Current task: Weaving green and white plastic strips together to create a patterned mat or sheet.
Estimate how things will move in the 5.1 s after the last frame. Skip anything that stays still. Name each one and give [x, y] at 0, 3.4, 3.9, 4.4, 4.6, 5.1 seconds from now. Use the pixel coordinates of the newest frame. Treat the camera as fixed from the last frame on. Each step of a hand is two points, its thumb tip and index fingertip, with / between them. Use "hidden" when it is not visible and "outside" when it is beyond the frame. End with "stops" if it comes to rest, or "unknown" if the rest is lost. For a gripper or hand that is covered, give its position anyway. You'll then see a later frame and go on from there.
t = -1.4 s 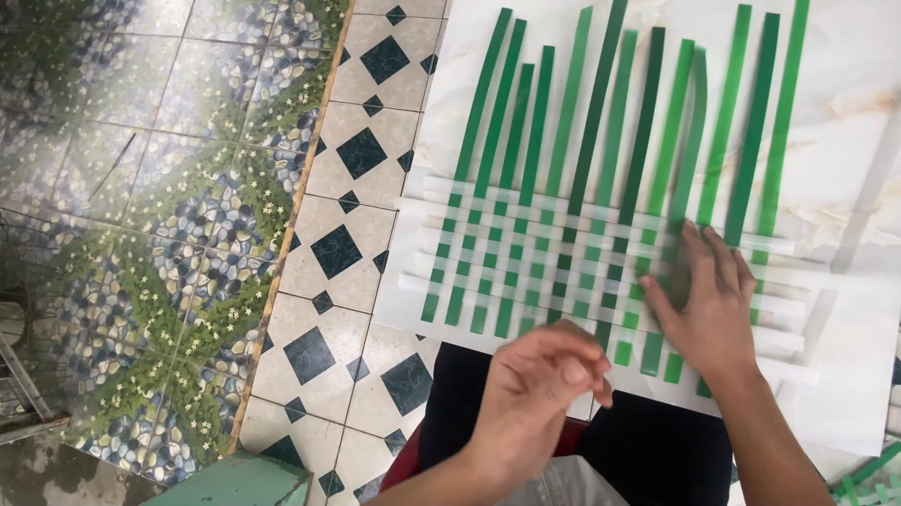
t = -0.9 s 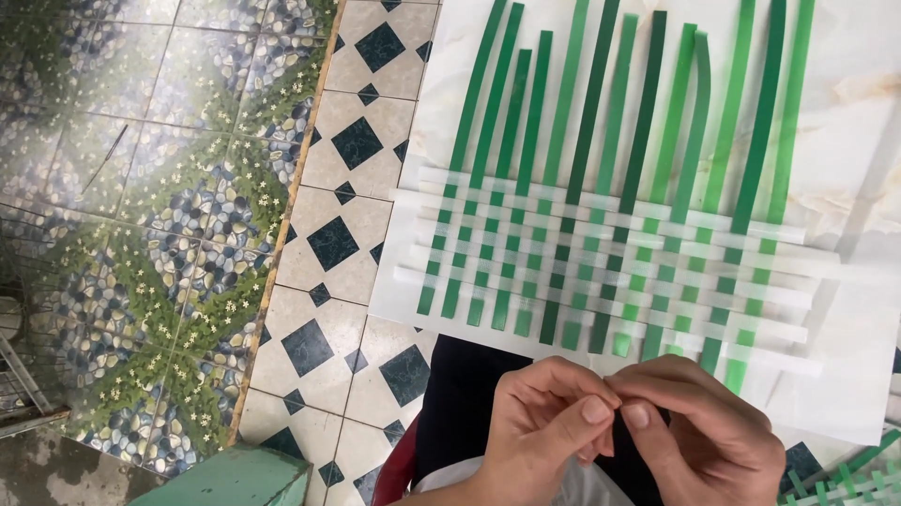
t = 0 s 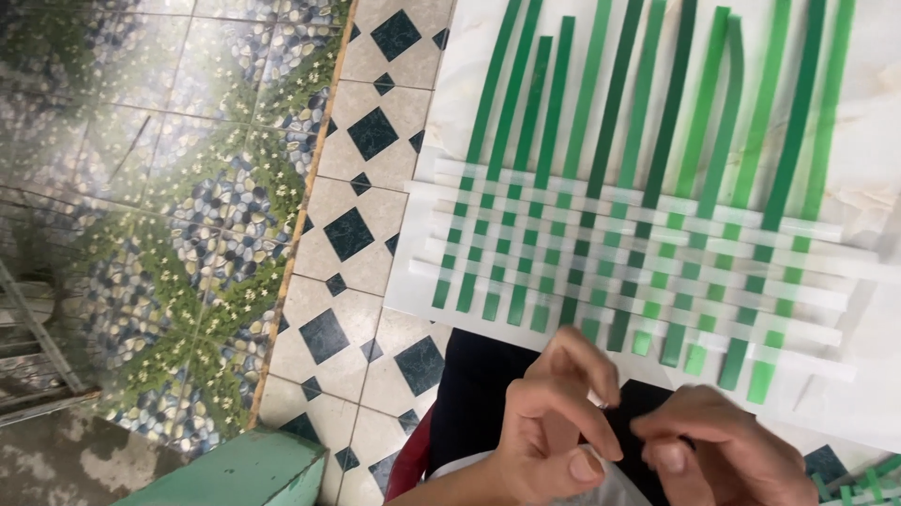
left hand: [598, 465]/[611, 450] [571, 499]/outside [566, 503]/outside stops

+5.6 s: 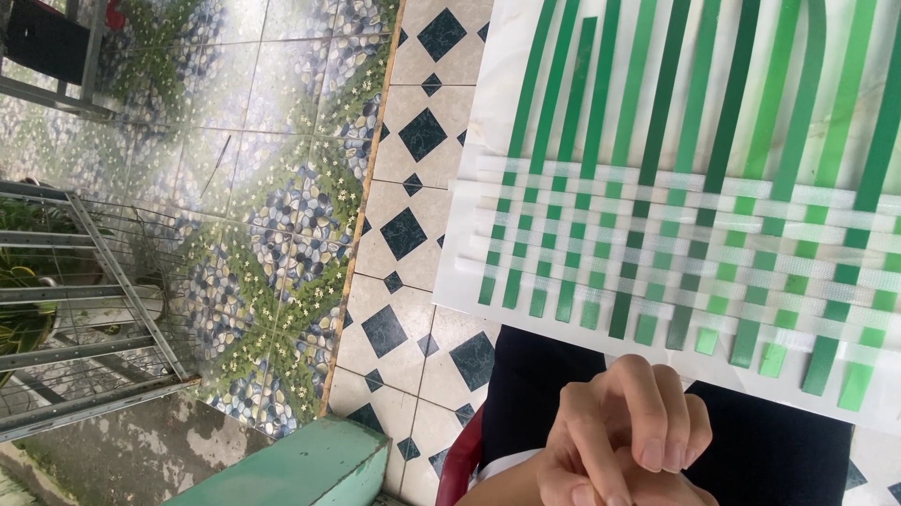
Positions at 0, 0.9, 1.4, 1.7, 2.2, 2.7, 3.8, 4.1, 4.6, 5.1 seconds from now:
left hand: [598, 495]/outside [643, 430]/[641, 425] [672, 427]/[674, 413] [689, 434]/[705, 404] [695, 446]/[719, 414] [697, 443]/[731, 424] [707, 451]/[739, 431] [580, 317]/[596, 301] [628, 255]/[616, 210] [650, 238]/[626, 177]
right hand: [590, 489]/[573, 502] [680, 433]/[664, 405] [706, 398]/[687, 390] [722, 396]/[708, 386] [738, 398]/[732, 398] [755, 400]/[738, 406] [769, 430]/[762, 392] [834, 389]/[798, 404] [771, 261]/[783, 215] [695, 244]/[740, 193]

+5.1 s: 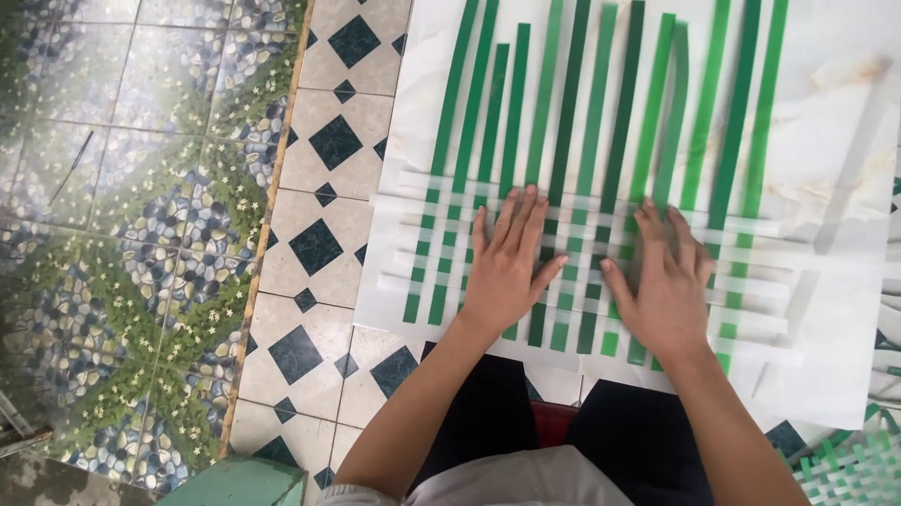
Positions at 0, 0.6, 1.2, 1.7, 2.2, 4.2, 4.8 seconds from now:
left hand: [567, 252]/[546, 196] [568, 252]/[544, 199] [566, 251]/[550, 201] [569, 252]/[549, 203] [570, 253]/[549, 203] [564, 255]/[556, 214] [551, 251]/[545, 254]
right hand: [605, 257]/[639, 211] [601, 258]/[673, 206] stops

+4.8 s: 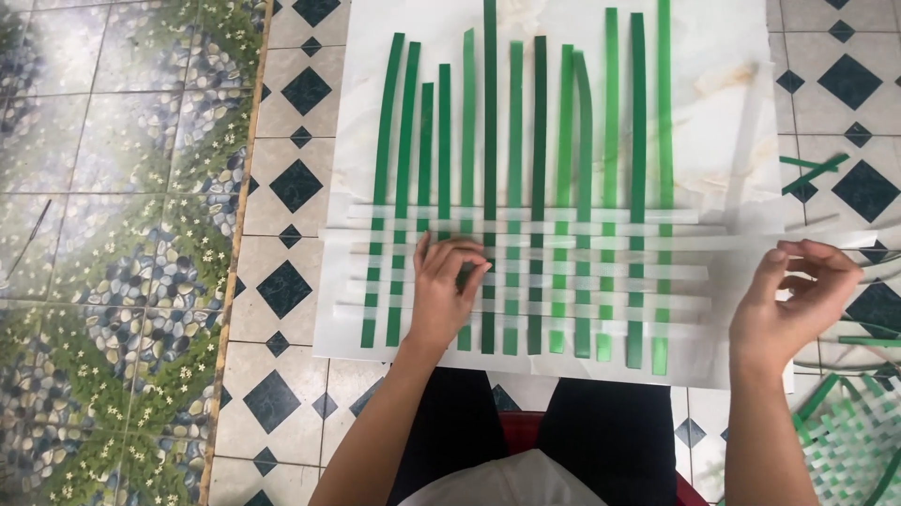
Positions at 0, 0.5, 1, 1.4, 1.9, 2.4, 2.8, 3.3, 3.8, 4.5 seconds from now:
left hand: [487, 263]/[481, 266] [493, 269]/[470, 277] [490, 277]/[489, 272] [478, 401]/[489, 391] [491, 434]/[492, 421] [499, 430]/[499, 425] [501, 438]/[501, 426] [497, 417]/[495, 399] [499, 268]/[464, 224] [515, 257]/[486, 211]
right hand: [778, 252]/[798, 252] [650, 246]/[666, 228] [603, 251]/[632, 215] [603, 251]/[631, 218] [603, 251]/[631, 220] [603, 253]/[633, 220] [603, 254]/[634, 220] [603, 252]/[633, 221] [601, 253]/[632, 219] [560, 278]/[596, 215]

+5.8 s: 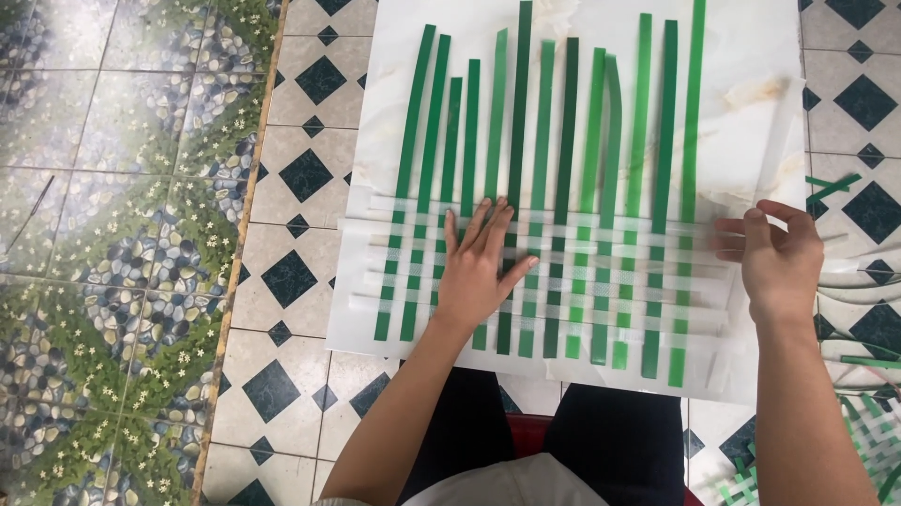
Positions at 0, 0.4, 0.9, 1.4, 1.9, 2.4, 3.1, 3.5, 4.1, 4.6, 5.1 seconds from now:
left hand: [538, 259]/[511, 211] [538, 259]/[511, 211] [538, 259]/[510, 210] [537, 259]/[510, 210] [539, 259]/[511, 212] [540, 259]/[512, 210] [540, 259]/[512, 210] [539, 257]/[516, 212] [538, 257]/[514, 213] [538, 257]/[514, 212] [614, 387]/[604, 307]
right hand: [760, 212]/[759, 210] [763, 211]/[758, 210] [762, 210]/[758, 209] [772, 211]/[769, 217] outside/[773, 399] outside/[778, 425] [820, 436]/[777, 443] [818, 439]/[776, 445] [703, 474]/[661, 489] [695, 477]/[653, 491] [643, 397]/[623, 415]

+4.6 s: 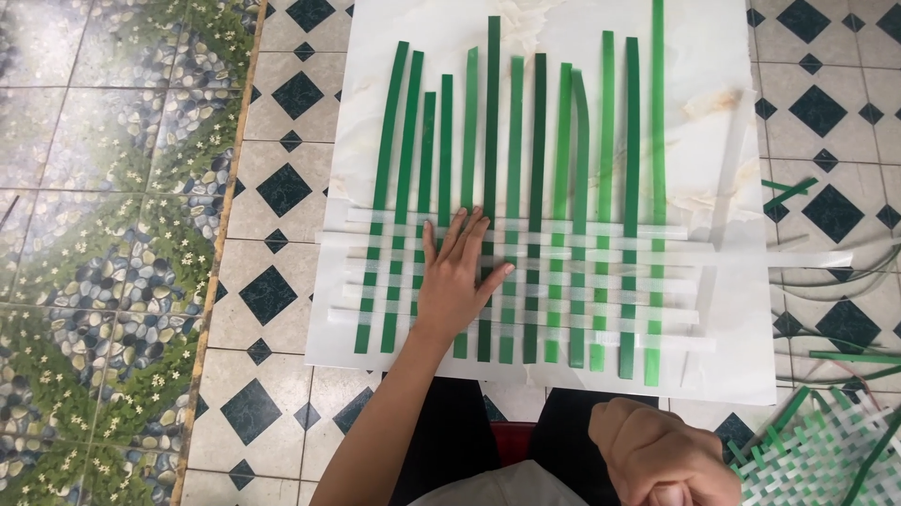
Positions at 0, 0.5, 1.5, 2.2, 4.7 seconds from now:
left hand: [512, 265]/[487, 223] [581, 389]/[569, 312] [582, 428]/[575, 343] [589, 438]/[591, 384] [540, 481]/outside
right hand: [657, 473]/[621, 489] [611, 399]/[594, 417] [575, 412]/[575, 421] [576, 422]/[595, 422] unknown

